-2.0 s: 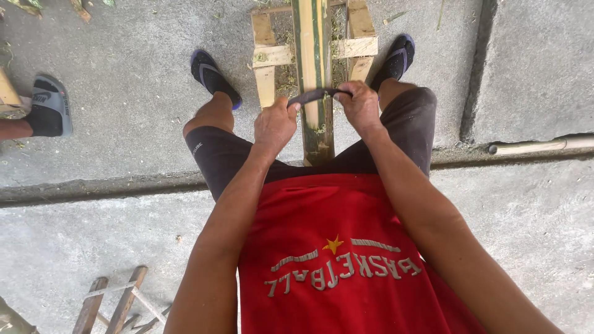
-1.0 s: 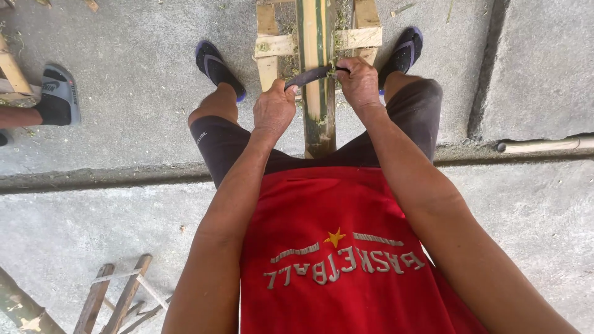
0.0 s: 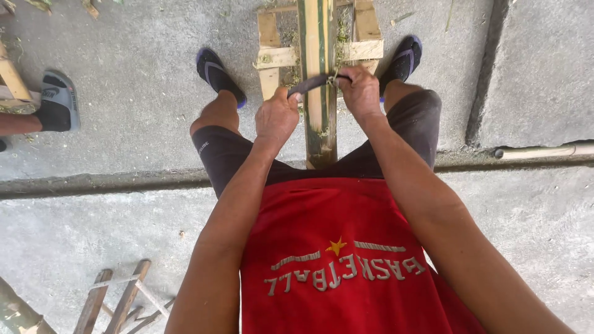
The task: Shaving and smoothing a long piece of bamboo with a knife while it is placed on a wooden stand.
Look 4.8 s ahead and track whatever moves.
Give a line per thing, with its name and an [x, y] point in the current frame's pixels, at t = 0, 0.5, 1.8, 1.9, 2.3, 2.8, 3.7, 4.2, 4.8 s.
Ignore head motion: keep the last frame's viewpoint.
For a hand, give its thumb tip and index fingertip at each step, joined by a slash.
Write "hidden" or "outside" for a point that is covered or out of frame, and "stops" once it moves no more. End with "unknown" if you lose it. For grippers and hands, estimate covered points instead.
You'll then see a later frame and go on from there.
curved dark-bladed knife: [315, 83] [314, 69] [317, 100] [317, 107] [314, 130] [315, 53] outside outside [314, 31]
left hand: [296, 95]/[287, 98] [294, 83]/[285, 89] [298, 114]/[289, 117] [298, 119]/[289, 122] [298, 136]/[288, 139] [293, 66]/[285, 73] outside [294, 3]/[288, 14] [295, 43]/[286, 49]
right hand: [337, 79]/[339, 73] [338, 65]/[338, 62] [335, 100]/[338, 95] [335, 106]/[338, 101] [337, 128]/[340, 124] [339, 51]/[341, 49] outside outside [339, 29]/[343, 27]

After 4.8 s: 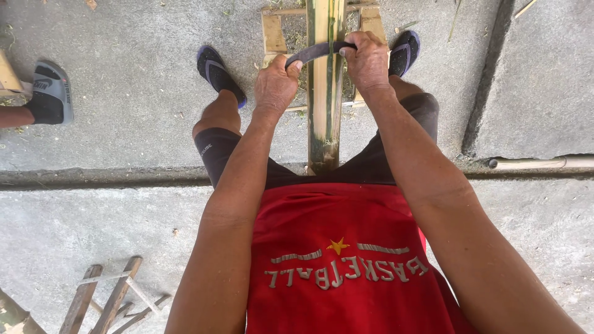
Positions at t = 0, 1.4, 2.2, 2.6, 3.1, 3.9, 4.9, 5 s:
curved dark-bladed knife: [318, 50] [318, 122] outside [320, 25] [320, 68] [319, 127] [312, 5] [315, 12]
left hand: [299, 62]/[290, 67] [299, 131]/[289, 136] [299, 12]/[291, 20] [300, 38]/[292, 47] [301, 80]/[291, 84] [299, 137]/[289, 142] [296, 16]/[286, 28] [297, 23]/[288, 35]
right hand: [343, 48]/[347, 47] [339, 124]/[343, 122] outside [345, 22]/[350, 18] [343, 67]/[348, 64] [339, 130]/[343, 127] [350, 1]/[354, 4] [346, 7]/[350, 7]

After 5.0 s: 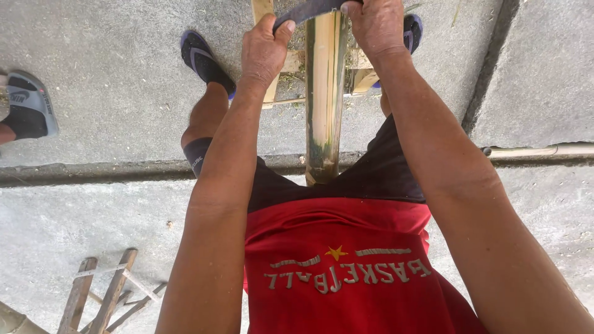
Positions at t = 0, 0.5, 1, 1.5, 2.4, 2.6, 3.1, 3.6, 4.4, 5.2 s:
curved dark-bladed knife: [313, 6] [317, 56] [314, 104] [316, 98] [325, 12] [322, 30] [321, 86] [320, 136] [311, 94] [315, 141]
left hand: [292, 20]/[282, 33] [294, 69]/[286, 75] [294, 116]/[284, 120] [294, 108]/[283, 112] [303, 31]/[290, 39] [299, 50]/[288, 55] [301, 100]/[288, 105] [300, 151]/[288, 155] [291, 108]/[280, 115] [294, 150]/[283, 152]
right hand: outside [343, 54]/[350, 50] [337, 105]/[344, 101] [342, 96]/[346, 91] [350, 9]/[355, 2] [346, 27]/[350, 24] [343, 84]/[349, 76] [341, 136]/[342, 132] [334, 93]/[340, 85] [336, 141]/[341, 137]

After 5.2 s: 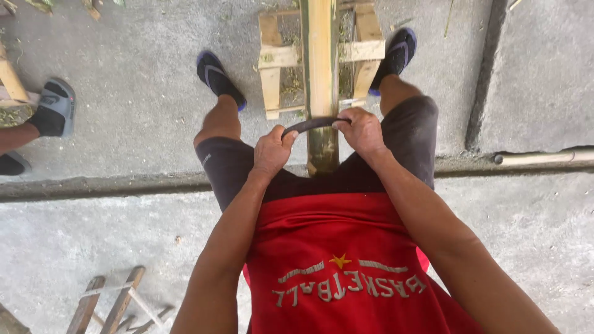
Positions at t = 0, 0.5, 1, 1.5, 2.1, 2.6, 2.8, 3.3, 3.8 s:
curved dark-bladed knife: [316, 122] outside [323, 0] outside outside outside outside outside outside
left hand: [296, 131]/[285, 134] [292, 13]/[283, 24] [296, 18]/[284, 28] outside/[283, 2] [303, 7]/[292, 13] [303, 4]/[293, 11] [303, 11]/[293, 19] outside/[285, 4] [299, 7]/[290, 12]
right hand: [335, 122]/[340, 119] outside [346, 7]/[351, 4] outside outside outside outside outside outside

